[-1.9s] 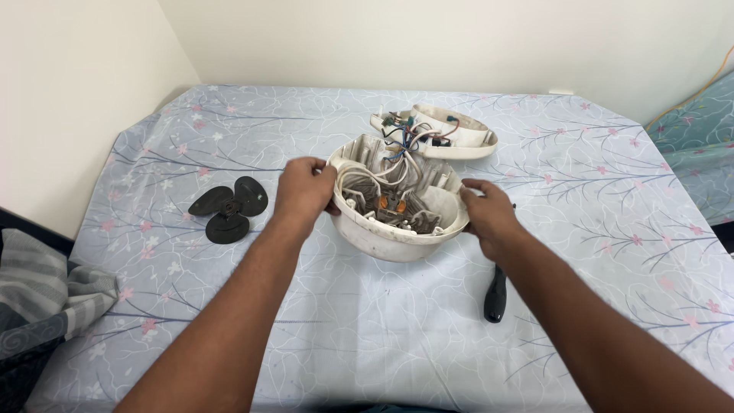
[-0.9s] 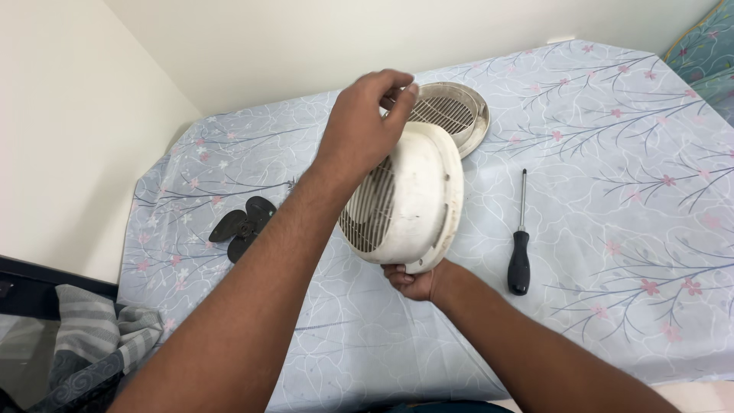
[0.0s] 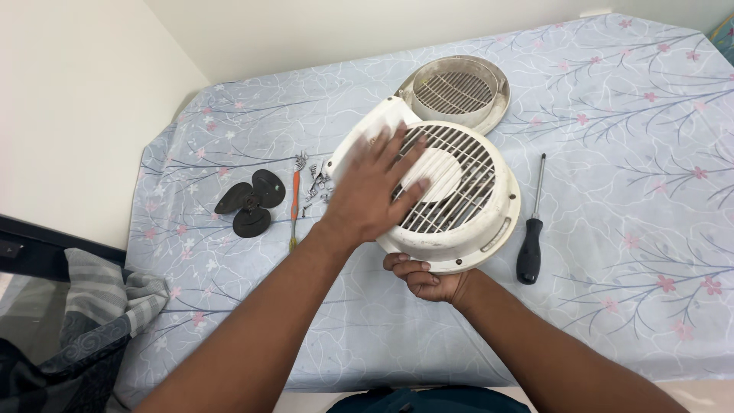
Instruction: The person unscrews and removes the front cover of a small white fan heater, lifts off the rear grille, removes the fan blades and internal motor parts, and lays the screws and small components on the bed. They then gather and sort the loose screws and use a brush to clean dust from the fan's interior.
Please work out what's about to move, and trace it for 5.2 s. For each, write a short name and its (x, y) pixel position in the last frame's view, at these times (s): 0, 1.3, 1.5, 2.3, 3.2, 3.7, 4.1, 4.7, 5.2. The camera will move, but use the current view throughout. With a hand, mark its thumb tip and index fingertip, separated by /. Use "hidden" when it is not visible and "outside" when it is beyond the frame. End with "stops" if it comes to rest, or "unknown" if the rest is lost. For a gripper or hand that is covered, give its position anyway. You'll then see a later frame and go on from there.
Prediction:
black-handled screwdriver: (533, 224) (533, 224) (534, 220) (591, 169) (379, 66) (379, 72) (360, 47) (343, 74) (353, 38)
left hand: (425, 178)/(417, 127) (364, 180)/(388, 210) (363, 183)/(385, 218) (364, 185)/(390, 213) (363, 180)/(381, 216) (363, 179)/(379, 215) stops
right hand: (410, 233)/(394, 246) (447, 239)/(431, 248) (499, 235)/(512, 222) (583, 169)/(601, 169) (397, 97)/(403, 67) (392, 112)/(401, 90) (369, 71)/(379, 52) (355, 95)/(365, 75) (360, 60)/(370, 43)

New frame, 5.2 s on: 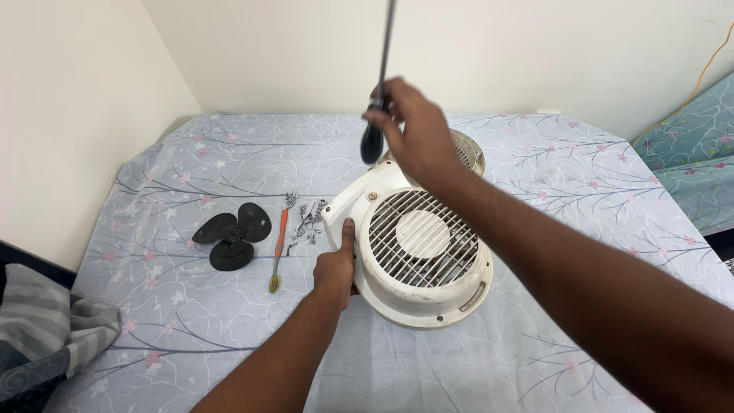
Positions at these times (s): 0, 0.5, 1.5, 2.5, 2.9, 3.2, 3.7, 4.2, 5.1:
white heater housing with motor: (414, 244) (414, 247) (410, 248) (408, 253) (406, 255) (408, 255) (409, 251) (412, 255) (423, 188)
black-handled screwdriver: (377, 101) (394, 76) (408, 106) (299, 157) (306, 154) (316, 148) (571, 193) (529, 263) (530, 274)
left hand: (348, 222)/(352, 260) (351, 221)/(352, 261) (346, 225)/(352, 262) (349, 220)/(355, 262) (348, 223)/(353, 262) (348, 221)/(353, 261) (348, 227)/(349, 267) (347, 233)/(355, 273) (352, 188)/(358, 206)
right hand: (365, 117)/(375, 104) (383, 88)/(397, 76) (399, 105)/(412, 100) (289, 172)/(299, 151) (295, 171)/(309, 150) (304, 158)/(314, 147) (563, 184)/(581, 185) (512, 254)/(523, 255) (490, 209)/(498, 164)

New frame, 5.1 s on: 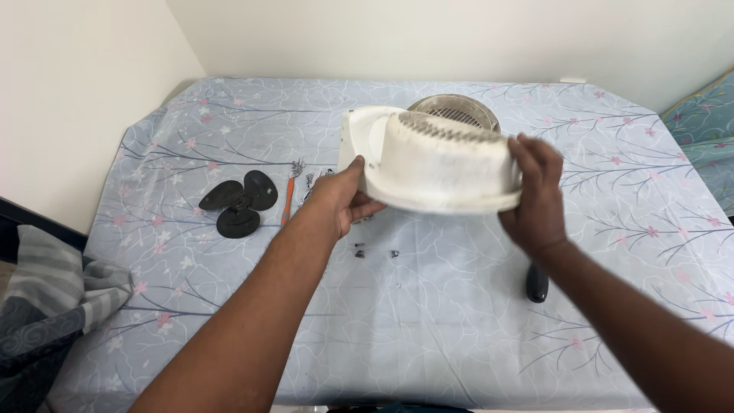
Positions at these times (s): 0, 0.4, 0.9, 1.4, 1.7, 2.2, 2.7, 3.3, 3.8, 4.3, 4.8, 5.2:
white heater housing with motor: (434, 161) (453, 107) (475, 91) (491, 89) (497, 96) (495, 105) (500, 95) (503, 93) (503, 94) (509, 93) (492, 104) (515, 119)
left hand: (360, 159)/(366, 178) (351, 135)/(371, 140) (315, 212)/(316, 215) (325, 235)/(324, 237) (329, 244)/(326, 244) (338, 242)/(335, 242) (373, 228)/(369, 226) (432, 202)/(432, 183) (421, 208)/(429, 204) (427, 216)/(435, 203) (392, 223)/(400, 209) (367, 219)/(365, 217)
right hand: (502, 184)/(515, 136) (526, 123)/(536, 73) (532, 69)/(539, 55) (532, 98)/(536, 93) (532, 116)/(537, 112) (512, 148)/(542, 139) (534, 127)/(575, 99) (540, 132)/(560, 107) (528, 146)/(559, 109) (525, 136)/(551, 114) (511, 153)/(556, 126) (534, 160)/(580, 143)

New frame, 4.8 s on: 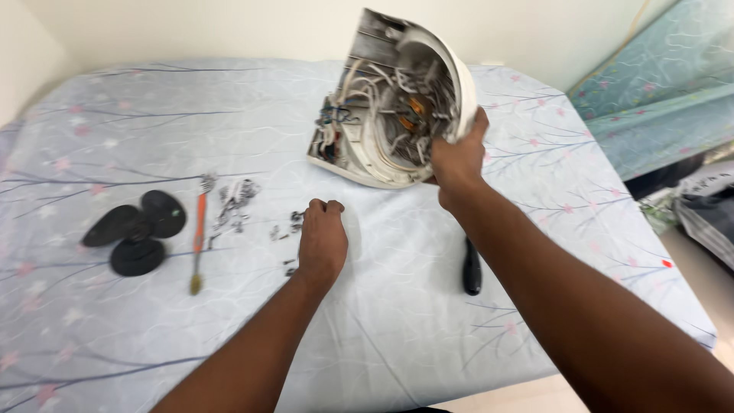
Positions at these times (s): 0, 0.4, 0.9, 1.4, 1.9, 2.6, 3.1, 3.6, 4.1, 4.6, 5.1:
white heater housing with motor: (407, 101) (434, 115) (447, 113) (453, 118) stops
left hand: (329, 225)/(336, 209) (300, 226)/(298, 224) (302, 231)/(299, 232) (295, 235)/(291, 237) (286, 257)/(277, 264) (281, 228)/(277, 228) (292, 234)/(292, 225) (289, 234)/(282, 233) (313, 271)/(306, 268) (312, 267)/(301, 260) (301, 236)/(303, 225)
right hand: (438, 143)/(478, 113) (460, 148)/(501, 128) (485, 133)/(504, 126) (497, 136)/(538, 138) (346, 248)/(353, 226) (313, 228)/(303, 202) (315, 226)/(312, 221) (346, 229)/(348, 227) (343, 261)/(344, 254) (345, 261)/(349, 256) (308, 226)/(308, 227)

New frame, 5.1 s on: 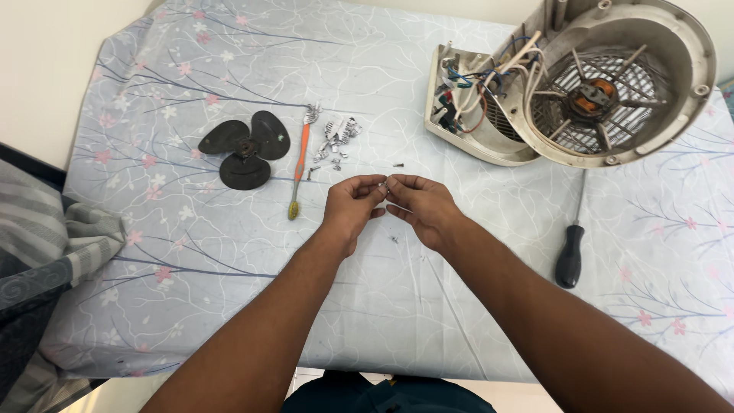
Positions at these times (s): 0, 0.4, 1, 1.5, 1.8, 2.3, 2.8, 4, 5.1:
bunch of broken heating coil scraps: (336, 140) (336, 140) (336, 140) (340, 139) (343, 143) (343, 141) (325, 138) (192, 187) (189, 190)
left hand: (383, 190)/(384, 180) (343, 155)/(344, 145) (326, 127)/(320, 110) (350, 132)/(344, 133) (325, 177)/(354, 124) (342, 162)/(351, 142) (331, 154)/(331, 147) (202, 198)/(187, 167) (357, 232)/(359, 214)
right hand: (392, 182)/(390, 182) (352, 147)/(351, 148) (339, 189)/(349, 178) (348, 170)/(349, 160) (357, 190)/(380, 132) (350, 169)/(355, 143) (336, 153)/(334, 139) (217, 182)/(204, 167) (361, 219)/(358, 223)

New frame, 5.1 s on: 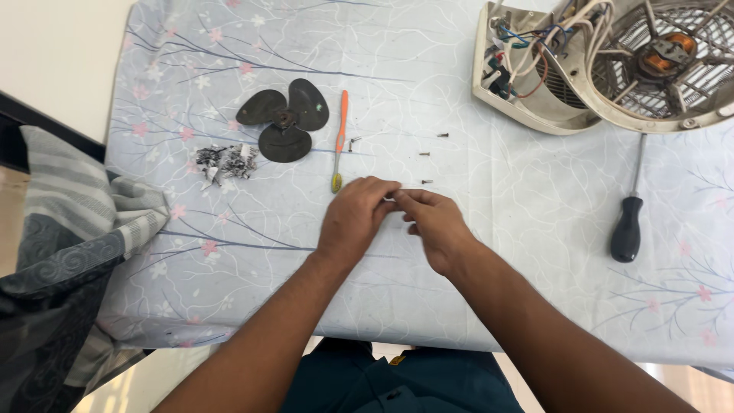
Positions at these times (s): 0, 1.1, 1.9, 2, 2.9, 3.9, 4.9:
orange toothbrush: (341, 140) (341, 140) (341, 140) (341, 140) (341, 140) (324, 125) (274, 152)
small dark screw: (427, 181) (429, 150) (370, 123) (363, 130) (363, 130) (363, 130) hidden
small dark screw: (424, 154) (424, 154) (424, 154) (424, 154) (379, 123) (358, 124) hidden
small black screw: (443, 135) (443, 135) (443, 135) (443, 135) (443, 135) (429, 129) hidden
left hand: (396, 207)/(398, 188) (355, 146)/(352, 136) (347, 151)/(340, 141) (356, 157)/(345, 145) (358, 140)/(350, 136) (335, 147)/(319, 146) (303, 151)/(301, 163)
right hand: (398, 194)/(393, 198) (428, 153)/(434, 152) (376, 124)/(380, 127) (397, 117)/(400, 119) (385, 131)/(387, 131) (432, 136)/(440, 140) (372, 158)/(358, 144)

